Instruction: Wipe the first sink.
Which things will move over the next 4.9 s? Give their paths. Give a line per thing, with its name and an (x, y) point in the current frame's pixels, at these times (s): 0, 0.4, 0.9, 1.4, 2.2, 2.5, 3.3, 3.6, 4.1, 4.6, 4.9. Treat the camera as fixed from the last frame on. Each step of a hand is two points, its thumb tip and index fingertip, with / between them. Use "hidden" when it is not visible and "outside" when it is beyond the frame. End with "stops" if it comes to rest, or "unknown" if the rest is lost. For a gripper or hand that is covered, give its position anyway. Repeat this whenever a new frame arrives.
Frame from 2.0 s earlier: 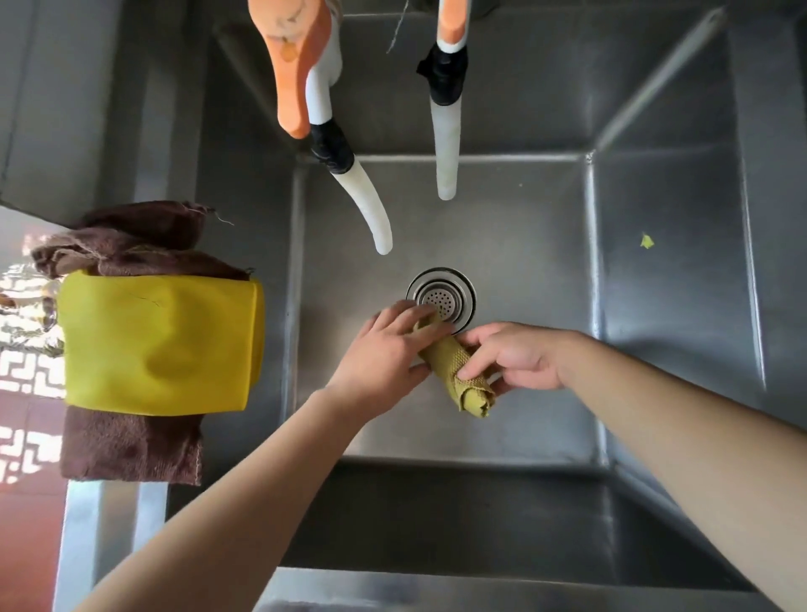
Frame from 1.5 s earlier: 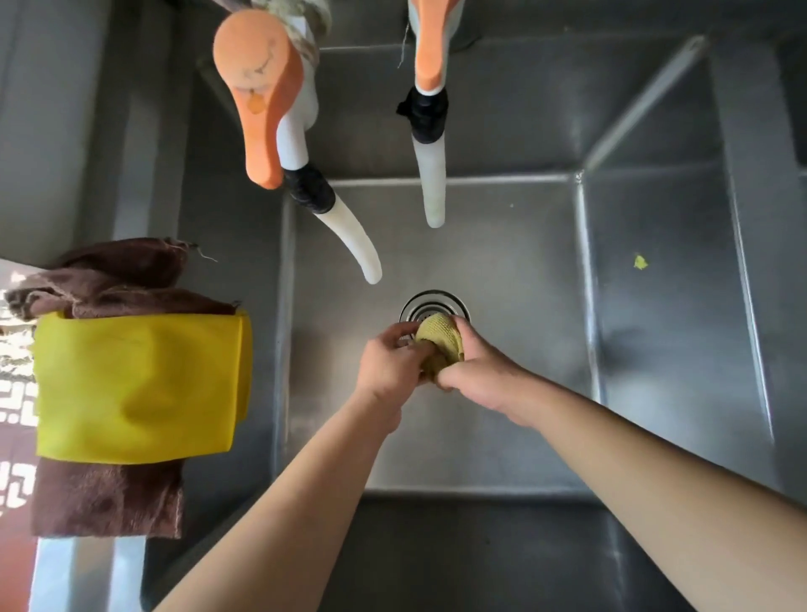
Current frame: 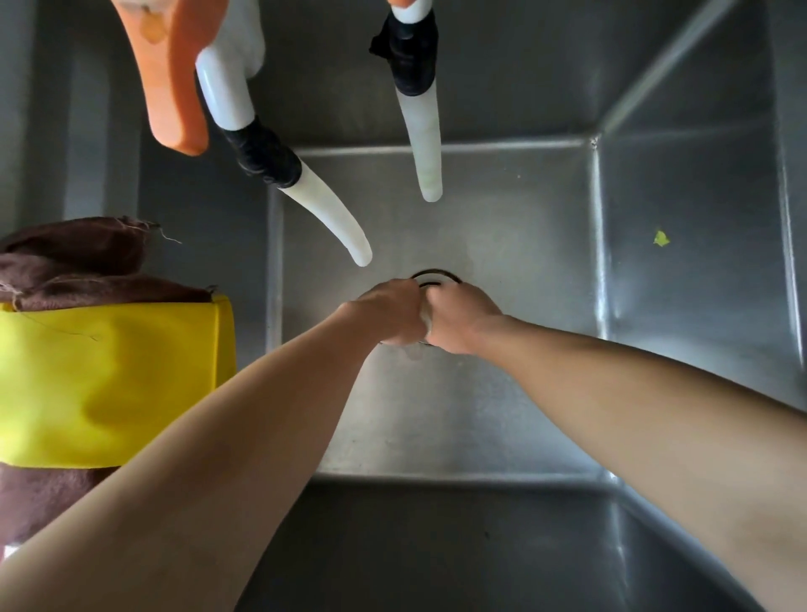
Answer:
small olive-yellow dishcloth: hidden hidden (459, 306) (473, 333) (519, 366) (546, 308) (432, 423) (426, 371) (396, 412) (372, 309) (416, 321)
left hand: (408, 322)/(408, 319) (407, 335)/(398, 326) (455, 311)/(454, 286) (461, 358)/(457, 320) (479, 400)/(495, 381) (373, 381)/(358, 364) (343, 438)/(336, 383) (341, 439)/(336, 382) (332, 410)/(332, 368) (321, 396)/(311, 363) (349, 402)/(328, 364)
right hand: (422, 317)/(422, 311) (413, 299)/(416, 287) (447, 330)/(446, 303) (491, 334)/(490, 306) (521, 347)/(517, 349) (564, 332)/(565, 316) (448, 449)/(421, 438) (427, 394)/(415, 380) (404, 443)/(382, 426) (386, 337)/(369, 311) (427, 319)/(421, 316)

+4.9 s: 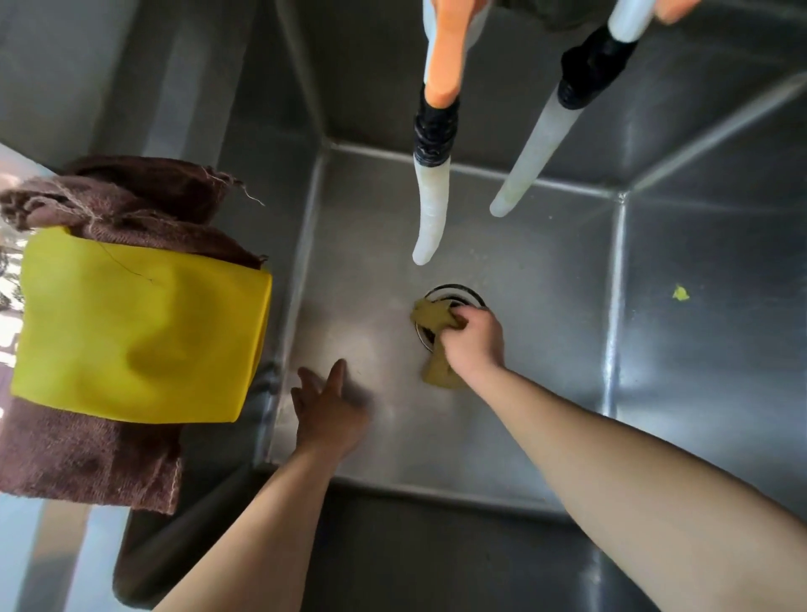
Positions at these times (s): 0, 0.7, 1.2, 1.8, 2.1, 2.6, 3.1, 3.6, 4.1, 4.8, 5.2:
small olive-yellow dishcloth: (438, 331) (467, 270) (565, 302) (580, 198) (475, 279) (478, 386) (290, 428) (302, 392) (438, 307) (522, 307) (486, 336)
left hand: (354, 402)/(337, 359) (368, 395)/(345, 347) (373, 398)/(359, 338) (387, 402)/(372, 341) (390, 405)/(375, 343) (386, 428)/(387, 394) (330, 466)/(321, 457) (335, 409)/(305, 401) (439, 339)/(447, 317) (493, 325)/(526, 301) (471, 342)/(481, 333)
right hand: (449, 331)/(442, 327) (466, 302)/(453, 271) (573, 311)/(573, 289) (554, 240)/(564, 194) (489, 321)/(469, 274) (482, 402)/(478, 367) (400, 414)/(400, 369) (525, 443)/(550, 364) (524, 438)/(550, 359) (544, 444)/(548, 389) (570, 459)/(572, 421)

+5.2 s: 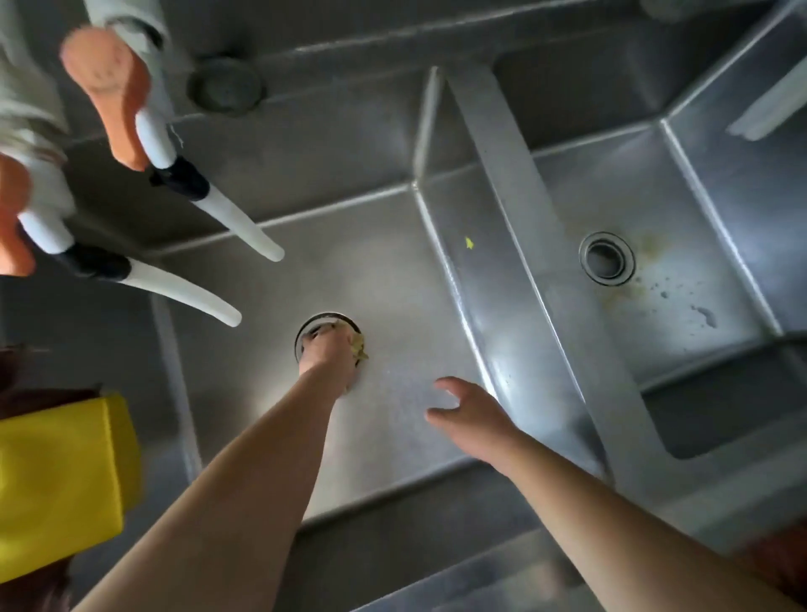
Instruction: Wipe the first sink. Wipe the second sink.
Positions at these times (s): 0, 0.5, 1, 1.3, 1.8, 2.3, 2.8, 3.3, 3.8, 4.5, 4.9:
small olive-yellow dishcloth: (354, 346) (566, 468) outside outside outside outside outside (643, 135) (646, 137) (727, 289) (624, 133)
left hand: (342, 357)/(352, 345) (555, 524)/(556, 410) outside outside outside outside outside (649, 153)/(638, 145) (668, 152)/(657, 148) (735, 293)/(726, 289) (637, 152)/(626, 149)
right hand: (432, 411)/(432, 379) (641, 502)/(600, 473) outside outside outside outside outside outside outside outside outside

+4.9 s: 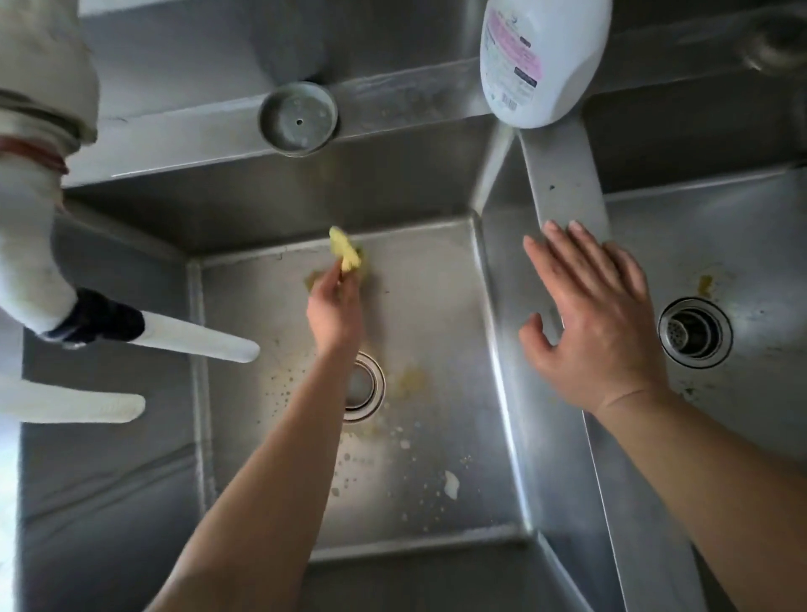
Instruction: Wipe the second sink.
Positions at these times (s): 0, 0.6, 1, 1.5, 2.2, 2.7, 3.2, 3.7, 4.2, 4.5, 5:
small olive-yellow dishcloth: (343, 252) (478, 444) (433, 214) (453, 292) (494, 484) (401, 488) (373, 491) (367, 432) (356, 553) (377, 547) (326, 479)
left hand: (354, 280)/(355, 269) (462, 441)/(470, 436) (444, 234)/(441, 224) (476, 323)/(484, 310) (471, 545)/(485, 543) (385, 520)/(394, 514) (248, 539)/(258, 517) (251, 513)/(261, 499) (248, 517)/(248, 487) (250, 517)/(252, 486) (237, 516)/(245, 485)
right hand: (538, 309)/(536, 237) (538, 311)/(536, 241) (539, 308)/(543, 236) (539, 308)/(546, 232) (558, 311)/(551, 253) (547, 357)/(538, 295) (375, 538)/(373, 496) (345, 416)/(354, 426) (370, 559)/(353, 541) (419, 546)/(386, 539) (346, 484)/(315, 468)

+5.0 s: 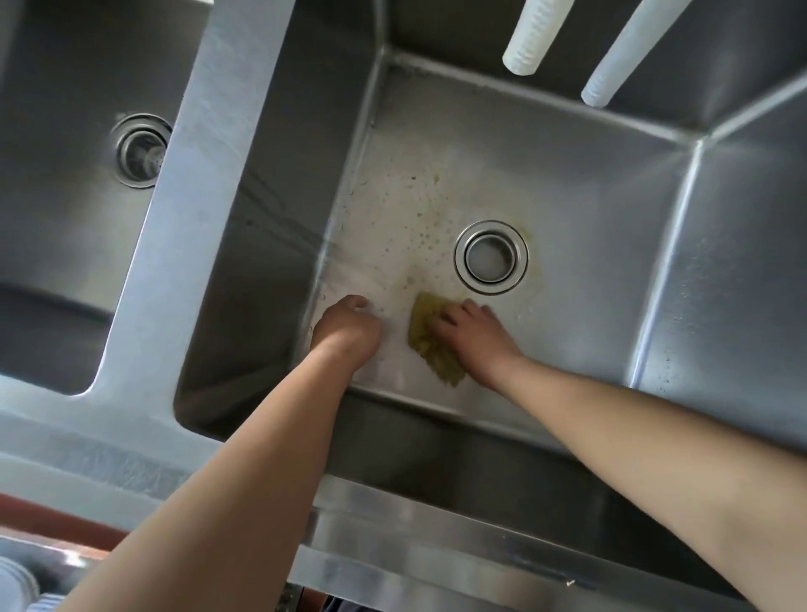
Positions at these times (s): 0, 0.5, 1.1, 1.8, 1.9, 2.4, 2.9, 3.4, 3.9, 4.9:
small olive-yellow dishcloth: (432, 334) (469, 365) (436, 385) (453, 270) (409, 303) (306, 354) (447, 287) (453, 362) (397, 315) (455, 251)
left hand: (364, 319)/(368, 298) (366, 314)/(368, 282) (194, 383)/(123, 335) (196, 392)/(115, 338) (202, 392)/(120, 338) (203, 392)/(119, 336) (200, 391)/(116, 338) (208, 383)/(107, 316) (291, 197)/(248, 83) (272, 197)/(249, 83)
right hand: (451, 347)/(425, 320) (479, 374)/(462, 344) (466, 400)/(414, 393) (461, 297)/(442, 269) (431, 331)/(414, 315) (312, 372)/(295, 357) (456, 280)/(453, 264) (468, 353)/(460, 328) (411, 318)/(394, 288) (444, 271)/(456, 249)

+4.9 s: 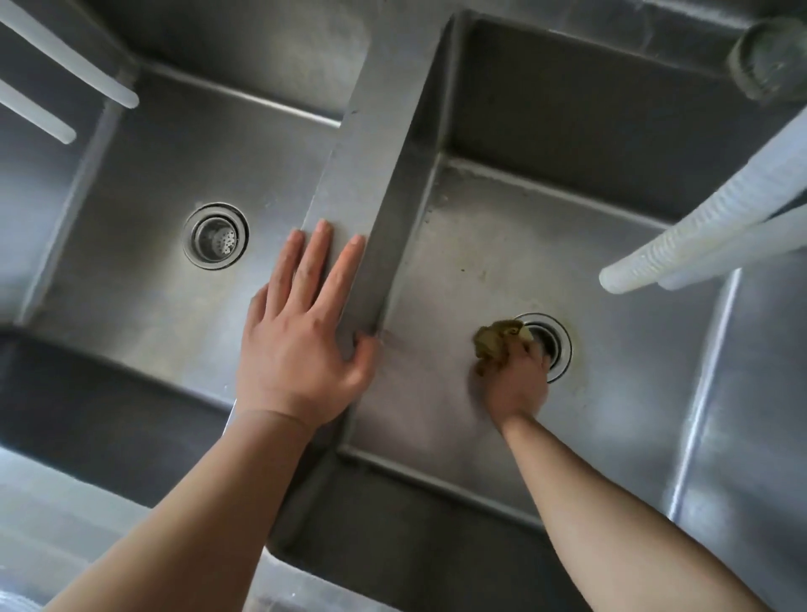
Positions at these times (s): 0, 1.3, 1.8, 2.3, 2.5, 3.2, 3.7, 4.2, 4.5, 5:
small olive-yellow dishcloth: (501, 342) (478, 195) (531, 270) (458, 278) (505, 319) (460, 314) (562, 250) (539, 289) (591, 290) (553, 337)
right hand: (490, 362)/(501, 339) (441, 201)/(498, 182) (552, 283)/(559, 278) (463, 303)/(457, 268) (524, 336)/(508, 311) (475, 331)/(448, 311) (569, 263)/(573, 248) (557, 304)/(541, 281) (613, 323)/(610, 299) (531, 355)/(546, 341)

